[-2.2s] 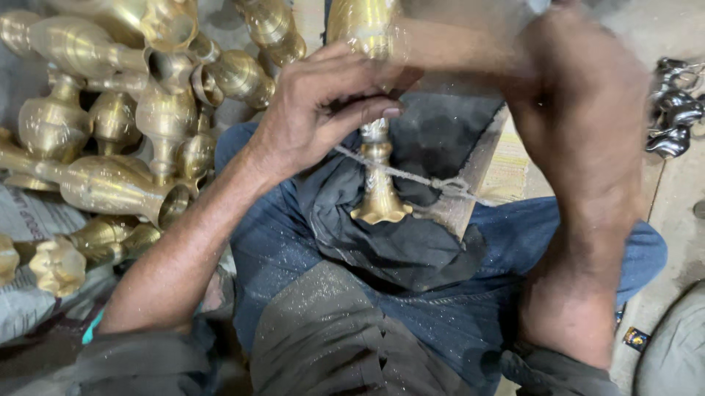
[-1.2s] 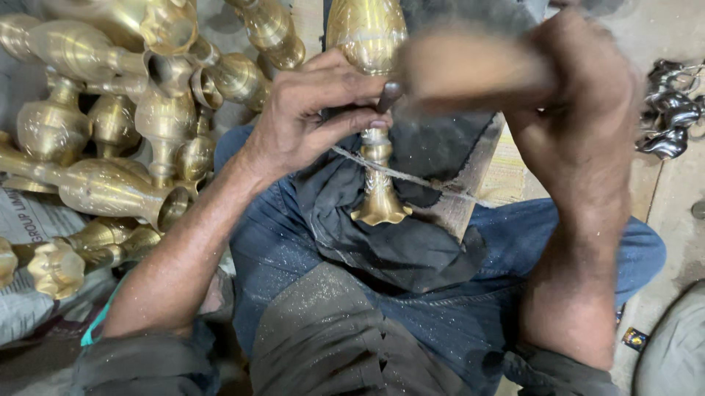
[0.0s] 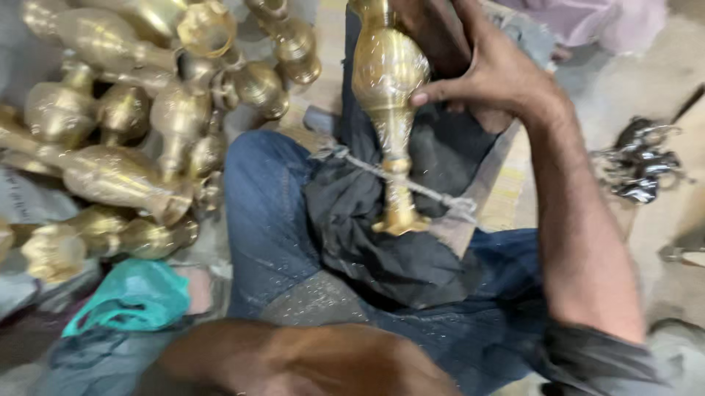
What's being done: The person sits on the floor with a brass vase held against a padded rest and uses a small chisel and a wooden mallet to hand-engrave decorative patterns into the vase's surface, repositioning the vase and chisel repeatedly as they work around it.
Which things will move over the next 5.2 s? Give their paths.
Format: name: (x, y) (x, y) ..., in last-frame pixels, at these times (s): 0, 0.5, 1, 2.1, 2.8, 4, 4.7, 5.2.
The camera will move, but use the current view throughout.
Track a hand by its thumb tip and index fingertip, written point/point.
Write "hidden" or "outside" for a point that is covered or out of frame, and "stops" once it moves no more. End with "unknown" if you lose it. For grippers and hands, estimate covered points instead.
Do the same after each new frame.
engraved brass vase: (392, 112) (413, 119) stops
wooden mallet: (449, 49) (469, 37) (471, 49) (541, 55) (515, 54) (512, 70) (478, 93) (493, 73)
left hand: outside (368, 361)/(387, 360) (418, 124)/(415, 85) (412, 118)/(411, 80) (410, 126)/(410, 90) (407, 127)/(408, 94) (402, 128)/(401, 102) (401, 127)/(403, 95)
right hand: (420, 104)/outside (437, 115)/outside (438, 109)/(465, 3) (543, 77)/(566, 40) (529, 98)/(544, 64) (527, 93)/(543, 79) (528, 114)/(537, 86) (519, 98)/(547, 75)

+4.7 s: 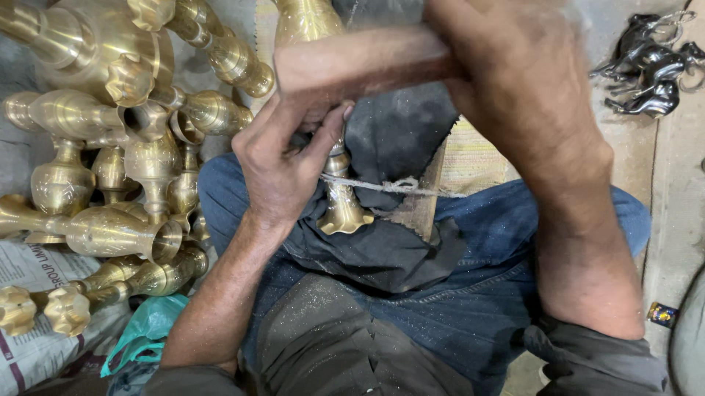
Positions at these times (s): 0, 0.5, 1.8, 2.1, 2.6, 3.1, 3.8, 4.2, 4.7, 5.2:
small metal chisel: (336, 96) (334, 98) (349, 108) hidden hidden hidden hidden (366, 66) (371, 65) (377, 65)
wooden mallet: (402, 57) (412, 30) (446, 46) (423, 68) (437, 54) (430, 85) (481, 14) (477, 43) (498, 38) (542, 2)
left hand: (344, 115)/(331, 91) (343, 114)/(330, 83) (355, 125)/(342, 95) (357, 120)/(339, 105) (352, 125)/(347, 94) (364, 140)/(346, 109) (300, 89)/(278, 56) (368, 99)/(363, 51) (379, 97)/(373, 54) (377, 94)/(375, 45)
right hand: (465, 61)/(456, 30) (451, 47)/(466, 14) (457, 53)/(458, 42) (460, 53)/(458, 28) (477, 51)/(478, 23) (451, 48)/(455, 38) (478, 34)/(488, 6) (481, 67)/(500, 41) (521, 44)/(535, 27) (516, 53)/(553, 20)

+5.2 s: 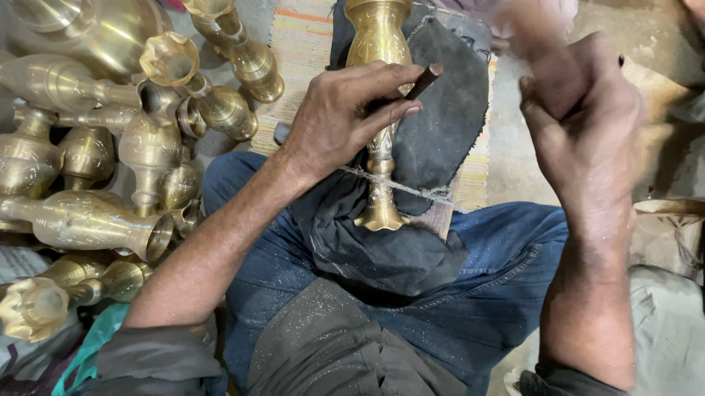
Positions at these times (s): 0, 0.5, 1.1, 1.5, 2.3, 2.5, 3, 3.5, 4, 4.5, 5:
small metal chisel: (416, 90) (419, 90) (418, 95) (419, 97) (416, 102) (416, 104) (417, 105) (413, 113) (411, 117) (400, 131) hidden
wooden mallet: (553, 66) (522, 85) (569, 75) (571, 80) (517, 103) (516, 105) (553, 95) (580, 91) (575, 95) (507, 127) (494, 88)
left hand: (413, 115)/(417, 74) (418, 115)/(420, 72) (412, 122)/(420, 85) (413, 122)/(423, 88) (409, 130)/(419, 89) (411, 129)/(420, 87) (407, 130)/(418, 91) (405, 138)/(416, 96) (403, 142)/(417, 103) (396, 145)/(410, 112) (370, 141)/(372, 122)
right hand: (527, 100)/(561, 80) (530, 107)/(548, 104) (524, 111)/(553, 97) (523, 113)/(552, 108) (532, 116)/(560, 120) (526, 118)/(553, 117) (541, 128)/(552, 110) (533, 130)/(555, 120) (538, 137)/(548, 129) (527, 131)/(531, 118) (485, 99)/(508, 65)

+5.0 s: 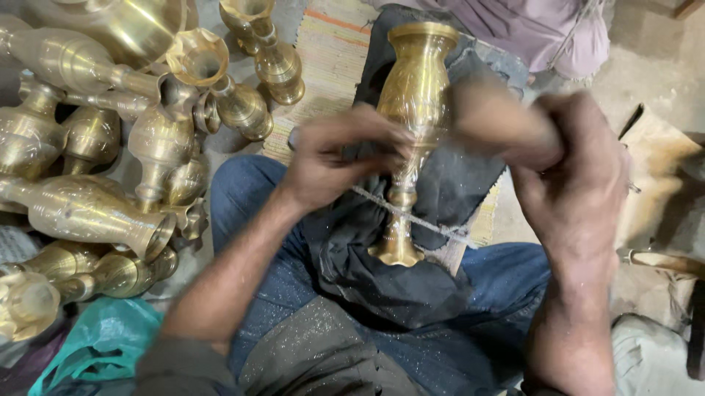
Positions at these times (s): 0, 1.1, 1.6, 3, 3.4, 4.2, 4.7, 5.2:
engraved brass vase: (411, 143) (410, 147) (417, 156) (426, 157) stops
small metal chisel: hidden (321, 117) (327, 80) (428, 17) (443, 26) (470, 42) (457, 44) (468, 32)
wooden mallet: (523, 130) (461, 76) (464, 84) (528, 13) (497, 9) (593, 5) (556, 29) (576, 6)
left hand: (390, 166)/(395, 147) (339, 119)/(331, 101) (340, 90)/(330, 66) (438, 44)/(441, 2) (452, 51)/(453, 3) (461, 70)/(482, 22) (453, 66)/(463, 33) (456, 64)/(473, 13)
right hand: (512, 139)/(542, 109) (435, 138)/(457, 43) (440, 123)/(464, 58) (508, 58)/(551, 13) (469, 58)/(500, 7) (597, 36)/(635, 17) (596, 41)/(620, 21) (591, 32)/(629, 12)

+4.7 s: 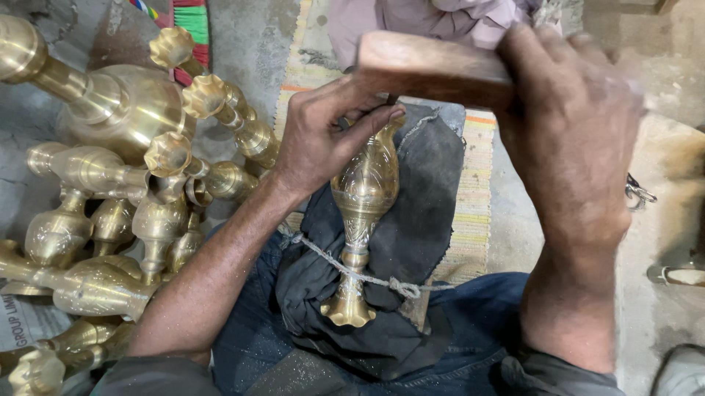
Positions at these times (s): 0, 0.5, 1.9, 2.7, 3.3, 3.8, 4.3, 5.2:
engraved brass vase: (361, 212) (361, 212) (361, 212) (361, 212) (361, 212) (361, 212) (361, 212) (357, 226)
small metal chisel: (391, 100) (394, 90) (396, 86) (398, 85) (399, 85) (397, 90) (343, 62) hidden
wooden mallet: (468, 75) (480, 53) (522, 40) (520, 46) (519, 47) (461, 59) (439, 13) (404, 86)
knotted grey rope: (359, 276) (359, 276) (359, 276) (359, 276) (359, 276) (359, 276) (359, 276) (382, 227)
left hand: (394, 119)/(393, 90) (392, 117)/(392, 75) (394, 115)/(396, 69) (395, 115)/(398, 72) (392, 114)/(398, 72) (395, 106)/(401, 66) (361, 76)/(349, 41) (345, 178)/(342, 171)
right hand: (511, 78)/(521, 60) (504, 70)/(527, 50) (498, 72)/(513, 25) (489, 68)/(511, 34) (494, 70)/(508, 33) (497, 74)/(503, 36) (449, 48)/(466, 10) (388, 120)/(404, 129)

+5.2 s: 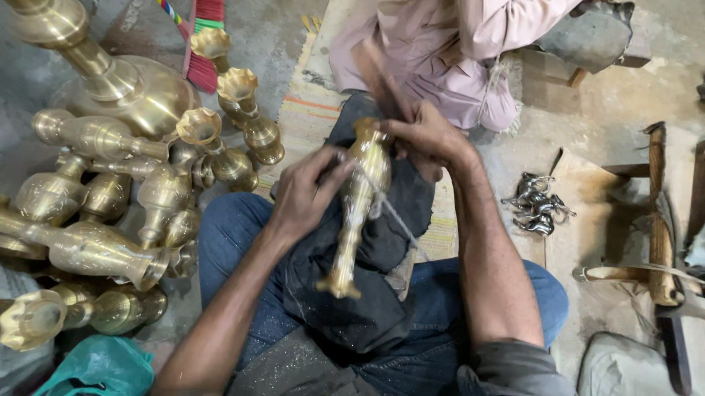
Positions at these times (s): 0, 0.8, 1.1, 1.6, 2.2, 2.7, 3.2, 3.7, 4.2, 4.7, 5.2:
engraved brass vase: (359, 200) (348, 233) stops
small metal chisel: hidden (334, 149) (366, 136) (383, 156) (388, 156) (392, 156) (392, 155) (393, 154) (393, 153) (394, 152) hidden
wooden mallet: (394, 105) (389, 144) (427, 105) (446, 117) (460, 138) (472, 134) (465, 125) (458, 138) (473, 123) (475, 113) (457, 135)
knotted grey rope: (381, 200) (401, 191) stops
left hand: (346, 168)/(341, 164) (335, 163)/(335, 136) (374, 154)/(373, 120) (386, 171)/(384, 150) (392, 171)/(392, 150) (389, 171)/(390, 143) (391, 173)/(392, 148) (395, 168)/(395, 147) (392, 173)/(394, 142) (394, 170)/(396, 136) (397, 170)/(400, 142)
right hand: (379, 129)/(391, 140) (376, 167)/(377, 165) (409, 137)/(429, 124) (449, 123)/(456, 93) (483, 143)/(483, 121) (477, 145)/(485, 124) (464, 138)/(481, 121) (471, 138)/(480, 123) (481, 143)/(487, 123) (464, 135)/(482, 116) (468, 138)/(479, 112)

